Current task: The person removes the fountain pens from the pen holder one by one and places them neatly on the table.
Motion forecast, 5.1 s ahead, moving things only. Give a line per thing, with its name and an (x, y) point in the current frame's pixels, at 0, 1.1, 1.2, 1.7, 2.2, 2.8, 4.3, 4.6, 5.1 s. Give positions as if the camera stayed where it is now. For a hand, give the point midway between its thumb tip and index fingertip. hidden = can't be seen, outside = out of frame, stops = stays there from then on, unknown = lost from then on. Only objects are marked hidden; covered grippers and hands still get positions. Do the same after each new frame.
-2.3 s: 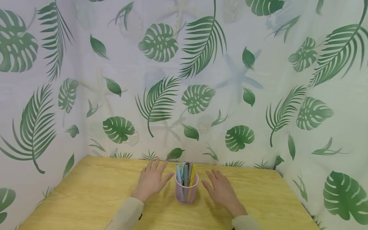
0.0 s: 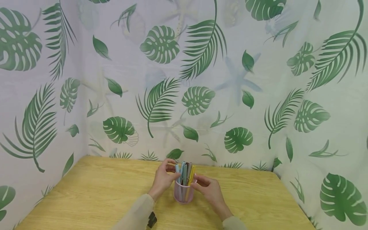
light blue fountain pen: (179, 180) (178, 175) (178, 174) (175, 170) (175, 166) (172, 164) (159, 180) (159, 183) (156, 187)
left hand: (185, 164) (183, 156) (183, 155) (179, 150) (179, 147) (176, 144) (168, 160) (168, 162) (167, 168)

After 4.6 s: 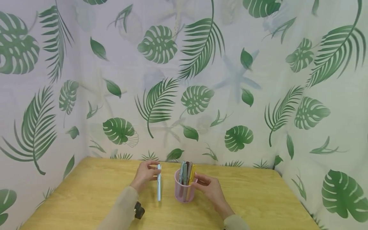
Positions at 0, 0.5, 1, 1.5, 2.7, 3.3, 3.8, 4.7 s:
light blue fountain pen: (159, 183) (154, 189) (155, 189) (154, 190) (156, 197) stops
left hand: (169, 162) (168, 168) (167, 171) (167, 172) (164, 166) (170, 161) (175, 159) (184, 158)

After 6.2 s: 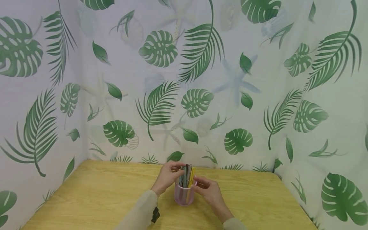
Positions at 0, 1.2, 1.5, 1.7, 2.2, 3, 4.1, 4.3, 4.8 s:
gray-green fountain pen: (185, 182) (183, 182) (183, 182) (183, 182) (183, 182) (184, 182) (181, 177) (180, 176) (178, 171)
left hand: (190, 164) (190, 165) (190, 165) (190, 166) (191, 166) (190, 167) (186, 157) (184, 156) (182, 153)

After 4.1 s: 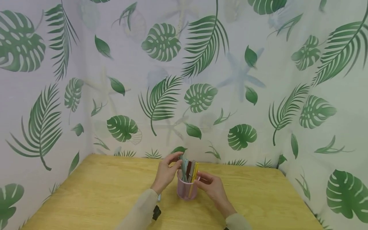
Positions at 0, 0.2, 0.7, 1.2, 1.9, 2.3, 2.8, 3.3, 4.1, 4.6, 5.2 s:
gray-green fountain pen: (184, 172) (183, 171) (181, 167) (179, 163) (175, 161) (173, 163) (167, 170) (160, 178) (156, 184) (155, 186) (154, 187)
left hand: (189, 153) (187, 152) (185, 149) (182, 145) (179, 142) (177, 143) (173, 150) (170, 157) (165, 165) stops

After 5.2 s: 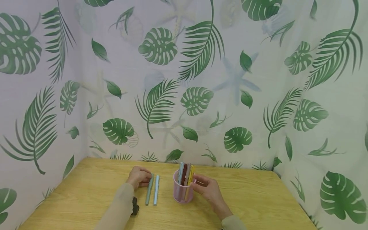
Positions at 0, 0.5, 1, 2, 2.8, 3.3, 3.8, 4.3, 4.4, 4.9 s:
left hand: (160, 170) (160, 170) (162, 172) (161, 171) (165, 164) (171, 160) (177, 159) (181, 157) (183, 157) (188, 158)

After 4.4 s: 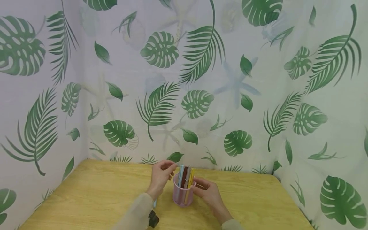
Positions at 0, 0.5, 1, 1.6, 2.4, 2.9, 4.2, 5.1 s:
yellow fountain pen: (189, 185) (189, 185) (189, 185) (189, 185) (190, 184) (189, 184) (188, 184) (186, 177)
left hand: (183, 160) (189, 161) (194, 163) (196, 165) (200, 165) (198, 166) (196, 168) (191, 159)

